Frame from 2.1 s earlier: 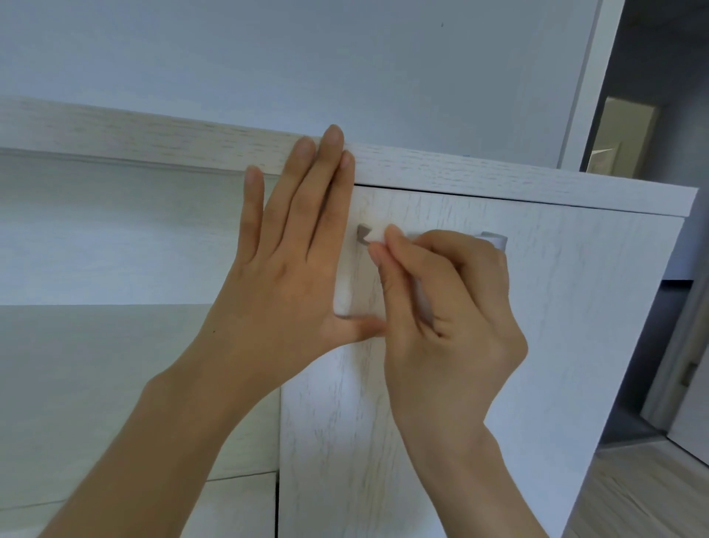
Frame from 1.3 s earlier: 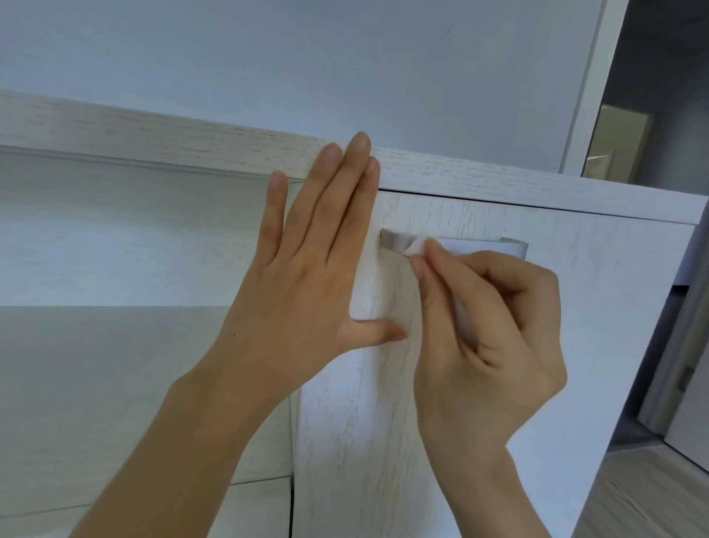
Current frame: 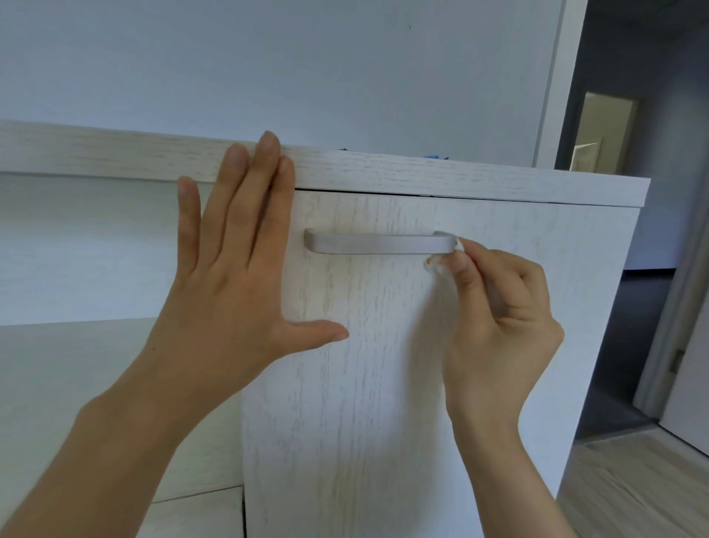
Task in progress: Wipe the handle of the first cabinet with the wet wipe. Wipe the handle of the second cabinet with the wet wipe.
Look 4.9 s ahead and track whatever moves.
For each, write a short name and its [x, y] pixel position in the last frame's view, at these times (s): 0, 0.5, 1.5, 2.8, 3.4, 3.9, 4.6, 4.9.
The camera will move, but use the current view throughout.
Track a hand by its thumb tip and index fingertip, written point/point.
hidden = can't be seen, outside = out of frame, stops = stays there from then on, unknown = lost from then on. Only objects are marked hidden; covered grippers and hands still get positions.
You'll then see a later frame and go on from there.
white wet wipe: [454, 251] [416, 267] [217, 325] outside outside outside outside outside
left hand: [362, 314]/[274, 154] [354, 315]/[269, 155] [111, 494]/[101, 389] outside outside outside outside outside
right hand: [459, 254]/[464, 233] [425, 273]/[428, 251] [211, 326]/[212, 301] outside outside outside outside outside

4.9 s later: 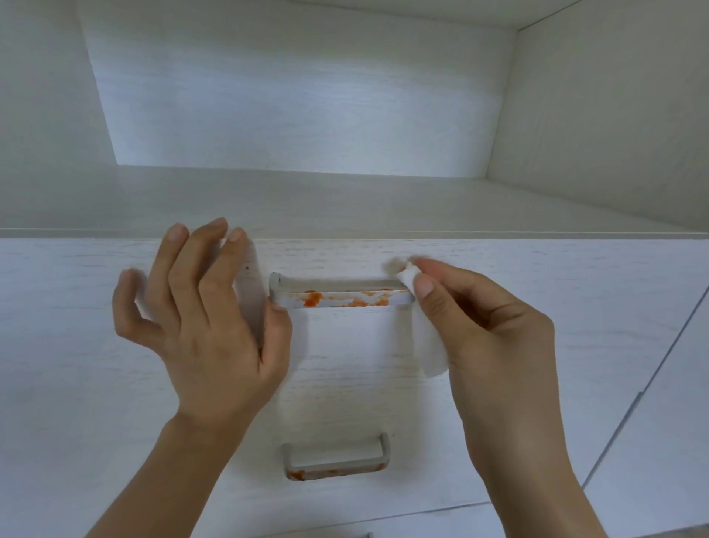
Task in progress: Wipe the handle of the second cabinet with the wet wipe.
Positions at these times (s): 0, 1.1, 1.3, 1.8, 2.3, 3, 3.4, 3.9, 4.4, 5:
white wet wipe: [421, 311] [409, 298] [405, 301] [396, 300] [396, 311] [394, 317] [373, 317] [363, 319] [347, 319] [349, 329]
left hand: [263, 276]/[227, 234] [271, 283]/[227, 232] [272, 285]/[227, 232] [273, 287]/[229, 231] [272, 300]/[225, 228] [276, 304]/[229, 232] [275, 304]/[229, 232] [274, 304]/[228, 234] [269, 327]/[236, 258] [269, 328]/[237, 260]
right hand: [420, 275]/[417, 262] [416, 290]/[418, 272] [410, 293]/[418, 277] [401, 294]/[412, 281] [409, 290]/[414, 281] [410, 294]/[421, 284] [386, 293]/[387, 296] [376, 298]/[378, 300] [358, 301]/[362, 296] [366, 302]/[368, 294]

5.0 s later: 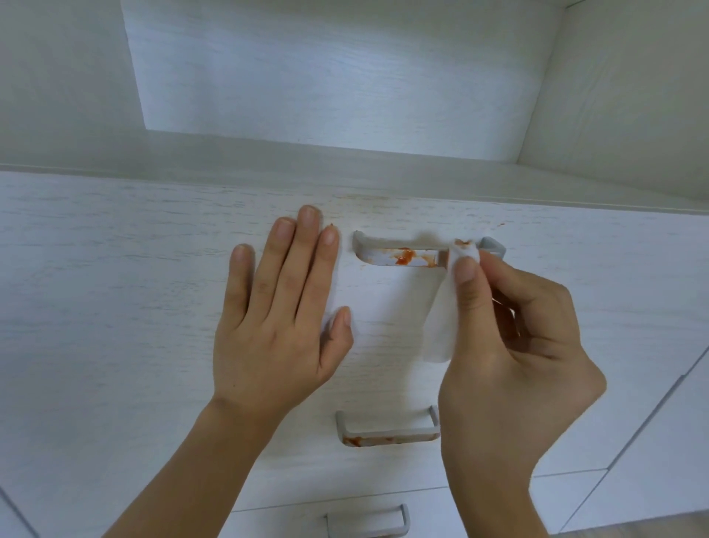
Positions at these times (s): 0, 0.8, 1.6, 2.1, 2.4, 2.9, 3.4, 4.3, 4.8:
white wet wipe: [450, 286] [417, 284] [413, 282] [401, 290] [397, 288] [408, 247] [386, 252] [381, 249] [386, 279]
right hand: [469, 259]/[476, 249] [434, 252]/[438, 238] [421, 253]/[432, 235] [423, 248]/[421, 249] [415, 243]/[415, 241] [424, 254]/[426, 230] [405, 265]/[416, 242] [391, 258]/[402, 242] [398, 256]/[412, 232]

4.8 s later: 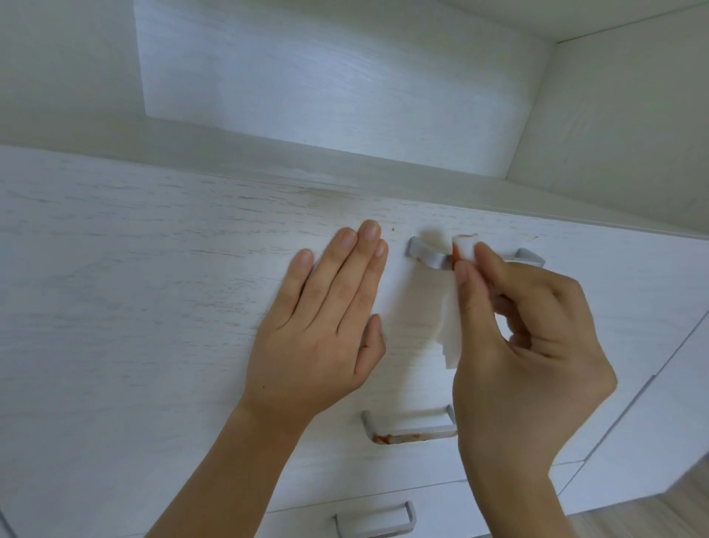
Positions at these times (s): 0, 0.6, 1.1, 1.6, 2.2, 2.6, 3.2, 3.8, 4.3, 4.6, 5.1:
white wet wipe: [455, 283] [405, 276] [446, 286] [454, 280] [435, 282] [450, 282] [540, 266] [536, 272] [464, 294] [476, 340] [480, 454]
left hand: [368, 299]/[370, 230] [368, 303]/[368, 234] [365, 302]/[365, 235] [364, 303]/[364, 235] [364, 303]/[364, 235] [367, 301]/[363, 234] [387, 294]/[371, 223] [388, 294]/[373, 225] [393, 297]/[374, 225] [367, 361]/[353, 297] [361, 449]/[347, 389]
right hand: [467, 262]/[486, 241] [415, 279]/[420, 261] [468, 255]/[488, 238] [437, 270]/[476, 230] [454, 263]/[468, 247] [464, 270]/[483, 247] [544, 269]/[551, 246] [548, 264]/[548, 236] [483, 289]/[482, 261] [485, 332]/[487, 309] [482, 436]/[485, 433]

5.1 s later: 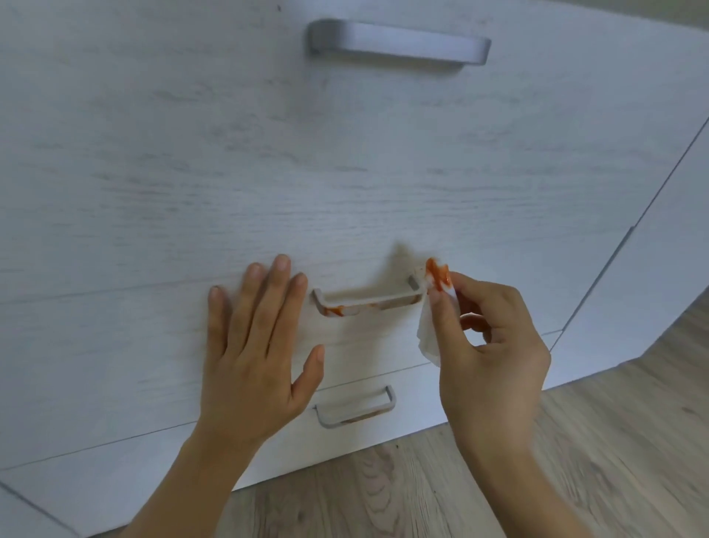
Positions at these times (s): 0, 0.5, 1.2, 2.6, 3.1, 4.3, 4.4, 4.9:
white wet wipe: [433, 300] [428, 309] [426, 306] [418, 313] [433, 310] [412, 319] [409, 320] [397, 321]
right hand: [436, 283]/[435, 274] [431, 292]/[431, 285] [429, 292]/[420, 273] [431, 298]/[429, 277] [443, 289]/[443, 278] [422, 296]/[427, 291] [421, 294]/[426, 292] [405, 296]/[413, 300]

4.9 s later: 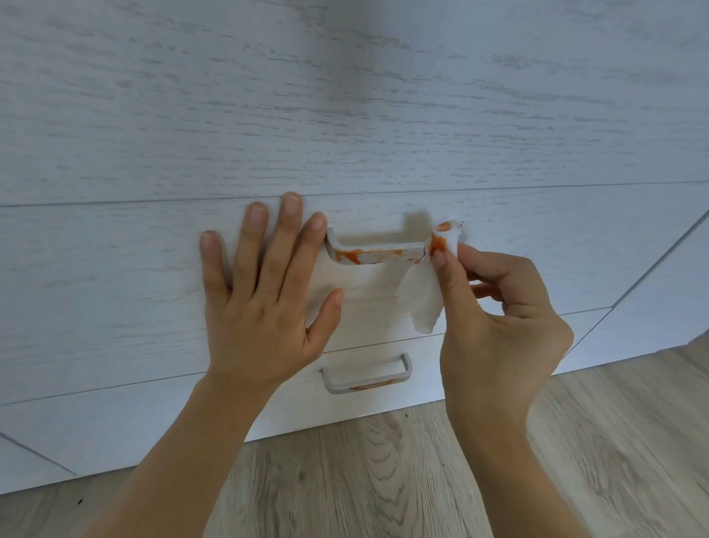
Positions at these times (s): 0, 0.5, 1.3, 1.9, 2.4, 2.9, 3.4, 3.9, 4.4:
white wet wipe: [429, 275] [434, 275] [441, 270] [407, 276] [417, 278] [401, 272] [412, 268] [391, 277] [382, 290]
right hand: [442, 244]/[453, 248] [448, 242]/[463, 239] [456, 228]/[469, 232] [427, 248]/[437, 242] [429, 253]/[442, 250] [418, 254]/[423, 250] [425, 256]/[427, 250] [411, 255]/[418, 248] [388, 271]/[395, 262]

